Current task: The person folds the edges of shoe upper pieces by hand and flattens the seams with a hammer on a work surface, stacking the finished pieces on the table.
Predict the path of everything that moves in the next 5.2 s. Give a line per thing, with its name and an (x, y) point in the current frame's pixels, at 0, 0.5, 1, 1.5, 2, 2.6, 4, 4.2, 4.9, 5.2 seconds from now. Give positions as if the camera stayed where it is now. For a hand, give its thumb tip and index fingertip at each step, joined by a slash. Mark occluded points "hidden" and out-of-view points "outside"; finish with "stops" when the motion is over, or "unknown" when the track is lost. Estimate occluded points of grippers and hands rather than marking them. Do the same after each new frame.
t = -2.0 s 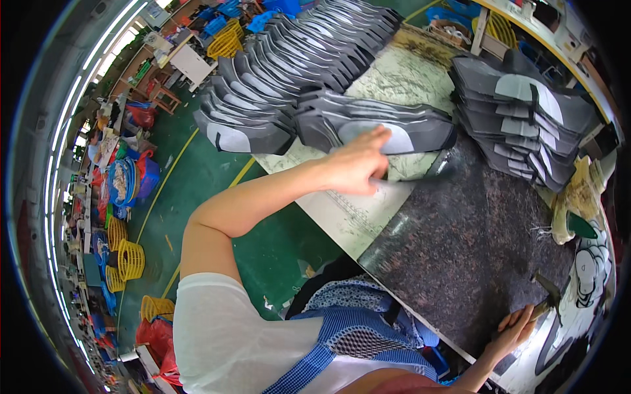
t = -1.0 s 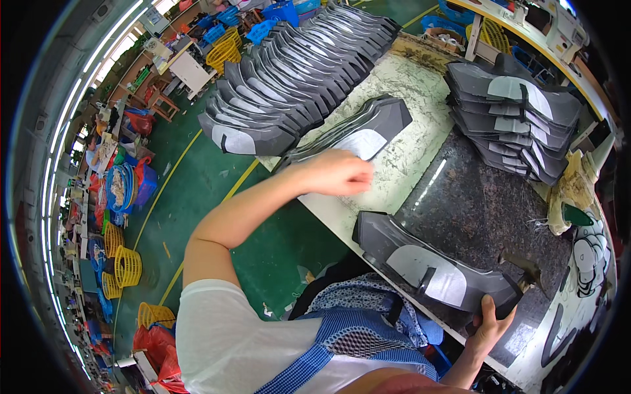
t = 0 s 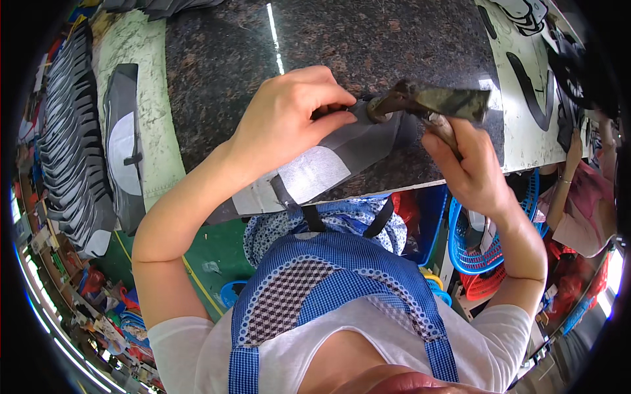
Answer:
metal hammer with wooden handle: (434, 113) (436, 129) (408, 160) (414, 109) (413, 111) (377, 139) (354, 147) (360, 123) (330, 143) (377, 80)
grey shoe upper with light patch: (296, 175) (291, 173) (293, 180) (296, 182) (316, 148) (302, 161) (336, 128) (335, 127) (322, 133) (325, 130)
left hand: (344, 118)/(346, 104) (330, 128)/(335, 113) (315, 138)/(323, 120) (306, 156)/(310, 142) (309, 124)/(303, 108) (276, 154)/(270, 138) (271, 175)/(276, 154) (267, 175)/(263, 161) (259, 183)/(246, 178) (255, 180)/(244, 176)
right hand: (427, 142)/(435, 134) (422, 144)/(418, 121) (411, 163)/(408, 147) (402, 148)/(394, 133) (400, 126)/(409, 118) (369, 153)/(369, 140) (355, 166)/(352, 163) (346, 157)/(340, 145) (331, 182)/(317, 164) (367, 128)/(375, 128)

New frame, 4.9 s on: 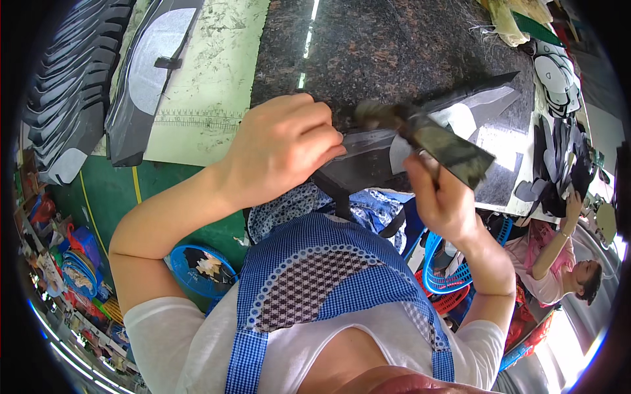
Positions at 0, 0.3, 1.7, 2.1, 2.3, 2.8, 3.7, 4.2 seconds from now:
metal hammer with wooden handle: (426, 143) (475, 112) (510, 122) outside outside (159, 15) (432, 71) (524, 154)
grey shoe upper with light patch: (158, 59) (158, 59) (191, 80) (253, 88) (210, 104) (155, 56) (363, 114) (432, 153)
grey shoe upper with light patch: hidden hidden hidden (231, 30) (181, 61) (80, 160) outside (138, 54)
left hand: (331, 152)/(326, 141) (333, 147)/(327, 138) (178, 104)/(176, 50) (202, 125)/(191, 99) (184, 150)/(167, 136) (85, 161)/(55, 151) outside (126, 0)/outside
right hand: (405, 177)/(405, 156) (455, 144)/(458, 146) (503, 128)/(499, 137) (290, 54)/outside (223, 62)/(238, 24) (185, 79)/(200, 23) (364, 131)/(370, 108) (482, 172)/(466, 137)

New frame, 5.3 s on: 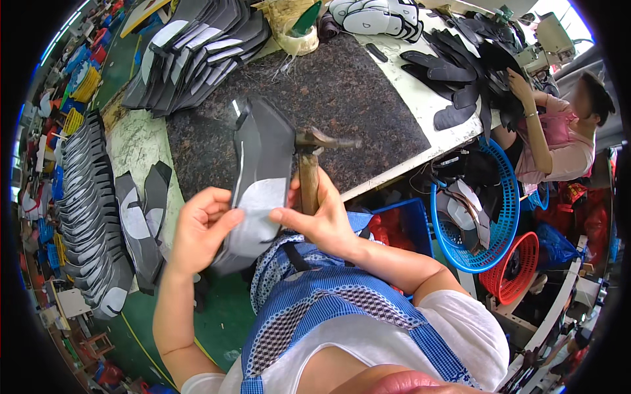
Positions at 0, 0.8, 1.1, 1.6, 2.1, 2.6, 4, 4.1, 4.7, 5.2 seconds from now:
metal hammer with wooden handle: (310, 163) (358, 138) (348, 126) (361, 125) (345, 133) (336, 186) (342, 62) (315, 135) (304, 184) (293, 193)
grey shoe upper with light patch: (258, 202) (278, 220) (276, 225) (279, 224) (282, 230) (292, 228) (306, 168) (310, 174) (314, 165) (308, 165)
left hand: (239, 213)/(238, 201) (301, 163)/(298, 148) (299, 163)/(299, 147) (294, 174)/(295, 160) (286, 189)/(285, 176) (276, 200)/(277, 191) (268, 179)/(264, 174) (269, 172)/(266, 165) (259, 201)/(259, 187) (250, 215)/(243, 204)
right hand: (273, 215)/(292, 188) (362, 156)/(360, 151) (351, 147)/(351, 136) (359, 158)/(352, 148) (345, 156)/(338, 149) (346, 187)/(330, 174) (326, 109)/(324, 108) (320, 148)/(317, 139) (304, 181)/(303, 172) (290, 195)/(290, 191)

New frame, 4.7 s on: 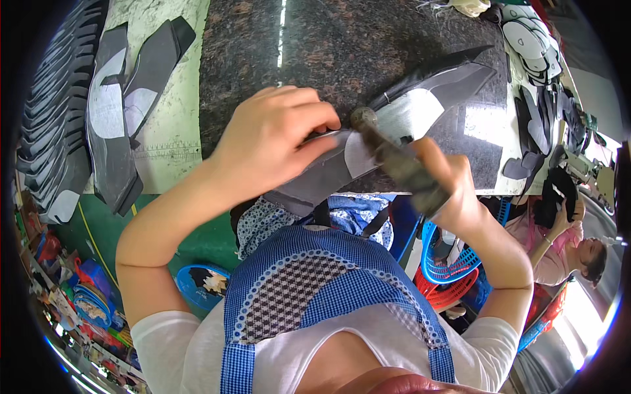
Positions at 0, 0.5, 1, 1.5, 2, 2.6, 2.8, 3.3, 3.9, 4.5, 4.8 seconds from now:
metal hammer with wooden handle: (402, 165) (385, 169) (380, 153) (408, 135) (373, 173) (513, 127) (503, 107) (500, 107) (466, 128) (463, 124) (456, 137)
grey shoe upper with light patch: (394, 126) (387, 126) (386, 124) (380, 131) (385, 120) hidden outside outside stops
grey shoe upper with light patch: (107, 100) (107, 100) (107, 100) (107, 100) (107, 100) (107, 100) (107, 100) (99, 137) (324, 181) (334, 169) (334, 171)
left hand: (320, 142)/(331, 124) (298, 154)/(297, 138) (285, 161)/(277, 146) (286, 165)/(281, 151) (285, 171)/(284, 162) unknown
right hand: (404, 161)/(408, 150) (377, 167)/(377, 161) (371, 166)/(368, 158) (377, 159)/(372, 144) (350, 170)/(360, 158) (500, 128)/(487, 131) (491, 108)/(477, 113) (489, 110)/(479, 115) (410, 150)/(437, 137) (454, 151)/(461, 142) (450, 153)/(453, 133)

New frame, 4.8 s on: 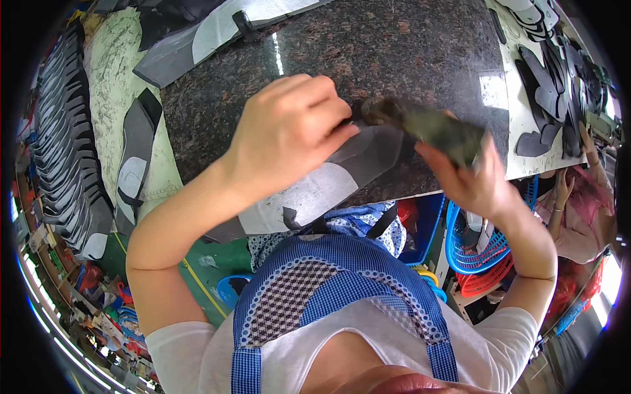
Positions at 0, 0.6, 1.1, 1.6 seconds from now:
metal hammer with wooden handle: (434, 131) (428, 151) (393, 189) (444, 67)
grey shoe upper with light patch: (298, 195) (297, 202) (293, 208) (307, 182)
left hand: (337, 130)/(339, 117) (326, 160)/(335, 138) (317, 164)/(319, 147) (328, 139)/(328, 128)
right hand: (431, 151)/(427, 128) (414, 158)/(417, 151) (407, 185)/(401, 166) (422, 111)/(428, 94)

